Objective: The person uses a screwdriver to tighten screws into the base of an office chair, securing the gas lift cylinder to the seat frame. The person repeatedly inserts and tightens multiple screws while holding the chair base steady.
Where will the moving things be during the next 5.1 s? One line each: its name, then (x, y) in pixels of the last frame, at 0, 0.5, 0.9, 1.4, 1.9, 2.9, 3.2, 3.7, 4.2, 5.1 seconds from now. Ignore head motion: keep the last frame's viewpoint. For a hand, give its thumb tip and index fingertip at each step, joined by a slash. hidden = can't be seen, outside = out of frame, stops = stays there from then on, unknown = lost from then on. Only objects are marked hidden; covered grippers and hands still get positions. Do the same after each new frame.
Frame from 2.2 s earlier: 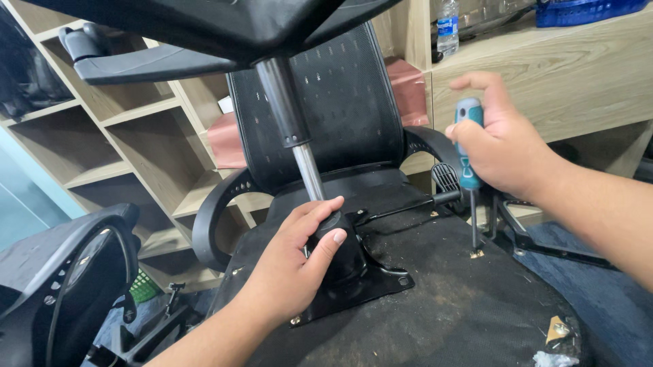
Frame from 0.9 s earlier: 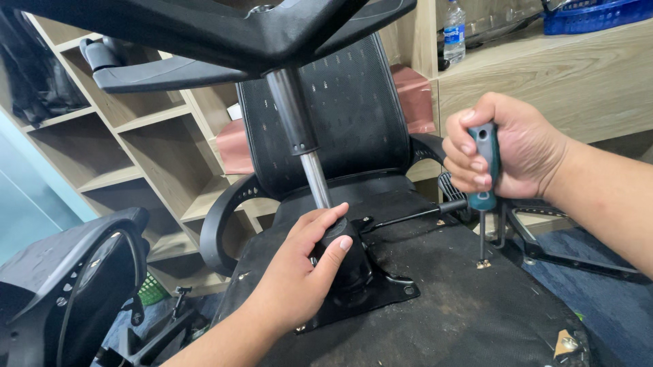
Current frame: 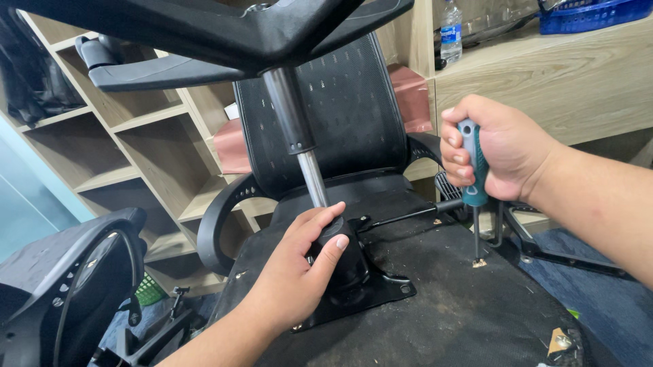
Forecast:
teal and grey screwdriver: (473, 188) (468, 190) (461, 182) (481, 185) (462, 202) (473, 184) (483, 186) (475, 200) (456, 193) (468, 189)
right hand: (448, 114)/(464, 140) (452, 112)/(452, 134) (448, 98)/(434, 135) (466, 108)/(468, 126) (431, 138)/(440, 159) (464, 108)/(457, 123) (462, 103)/(473, 127) (443, 122)/(486, 149) (413, 116)/(438, 141) (456, 89)/(451, 124)

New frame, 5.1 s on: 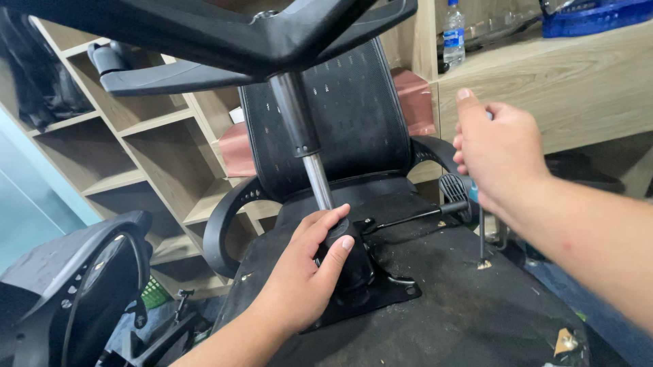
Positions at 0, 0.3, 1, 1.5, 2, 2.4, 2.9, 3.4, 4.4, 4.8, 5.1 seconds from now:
teal and grey screwdriver: (475, 193) (470, 186) (493, 188) (491, 191) (486, 189) (473, 189) (456, 158) (378, 205) (232, 188) (342, 218) (379, 180)
left hand: (348, 244)/(346, 210) (350, 245)/(347, 209) (350, 246)/(348, 210) (350, 247)/(348, 211) (349, 245)/(347, 210) (349, 245)/(347, 209) (352, 251)/(345, 210) (366, 209)/(355, 172) (229, 163)/(218, 141) (331, 245)/(348, 187) (294, 198)/(280, 191)
right hand: (464, 93)/(458, 127) (463, 107)/(439, 132) (475, 109)/(473, 132) (475, 113)/(484, 134) (479, 109)/(474, 128) (444, 116)/(447, 130) (450, 92)/(454, 113) (363, 157)/(342, 139) (362, 240)/(360, 216) (341, 241)/(328, 206) (403, 160)/(388, 172)

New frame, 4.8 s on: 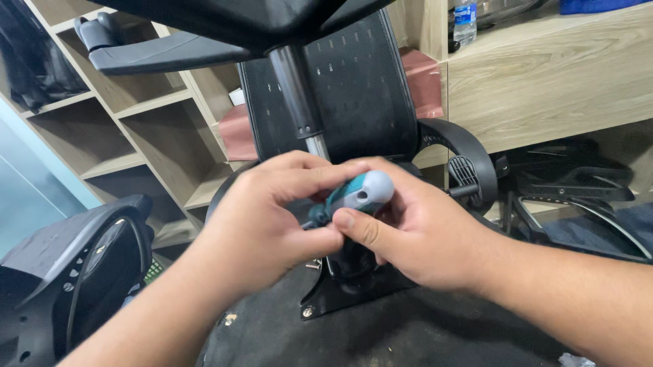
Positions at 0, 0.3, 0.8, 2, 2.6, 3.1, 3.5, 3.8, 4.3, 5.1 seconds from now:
teal and grey screwdriver: (347, 199) (386, 160) (464, 176) (449, 185) (374, 212) (362, 225) (365, 227) (359, 234) (354, 219) (353, 224)
small metal screw: (311, 266) (311, 266) hidden hidden (287, 238) (289, 240) (289, 240) (288, 240) (289, 240) (296, 249)
left hand: (336, 226)/(354, 166) (297, 178)/(282, 172) (310, 277)/(321, 260) (286, 251)/(287, 245) (283, 234)/(287, 234) (284, 236)/(288, 237) (284, 236)/(287, 236) (284, 236)/(287, 236) (284, 237)/(288, 237) (294, 244)/(301, 237)
right hand: (346, 222)/(332, 187) (412, 138)/(395, 151) (475, 109)/(467, 146) (438, 134)/(440, 158) (359, 245)/(345, 214) (356, 261)/(351, 242) (356, 266)/(357, 239) (345, 261)/(358, 232) (338, 245)/(315, 201) (343, 248)/(320, 213)

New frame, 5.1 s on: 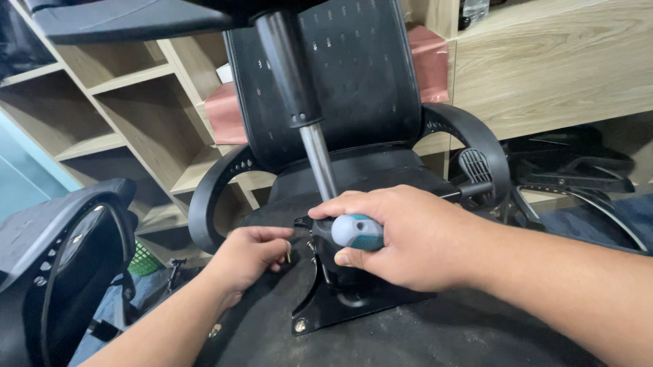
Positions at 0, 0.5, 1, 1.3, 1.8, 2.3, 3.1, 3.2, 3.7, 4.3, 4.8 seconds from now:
small metal screw: (289, 256) hidden hidden hidden hidden (282, 219) (297, 218) hidden hidden hidden hidden
left hand: (286, 246)/(295, 237) (310, 248)/(325, 246) (312, 248)/(327, 253) (315, 247)/(329, 253) (304, 245)/(318, 238) (275, 212)/(278, 210) (298, 214)/(301, 207) (298, 215)/(302, 207) (304, 213)/(305, 206) (302, 212)/(302, 207) (300, 208)/(299, 198)

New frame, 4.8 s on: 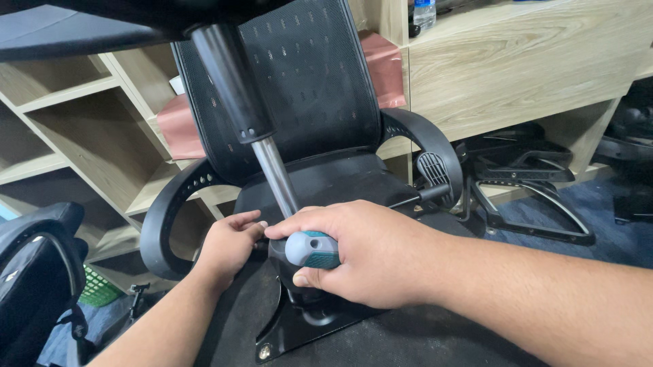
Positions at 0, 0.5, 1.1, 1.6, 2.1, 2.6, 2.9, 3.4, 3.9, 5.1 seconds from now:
left hand: (263, 225)/(262, 214) (264, 225)/(265, 218) (264, 229)/(265, 221) (266, 225)/(261, 217) (264, 228)/(266, 214) (263, 228)/(262, 231) (263, 226)/(265, 211) stops

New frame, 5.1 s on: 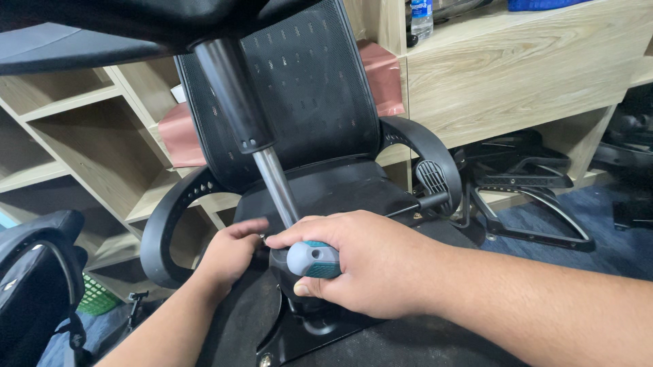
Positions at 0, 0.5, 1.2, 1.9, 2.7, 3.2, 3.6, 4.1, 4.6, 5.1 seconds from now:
left hand: (262, 235)/(265, 220) (261, 236)/(263, 223) (261, 236)/(265, 220) (264, 237)/(270, 222) (263, 233)/(269, 226) (265, 236)/(271, 232) (260, 237)/(263, 234) (258, 234)/(263, 223) (261, 240)/(259, 245) (259, 235)/(265, 231)

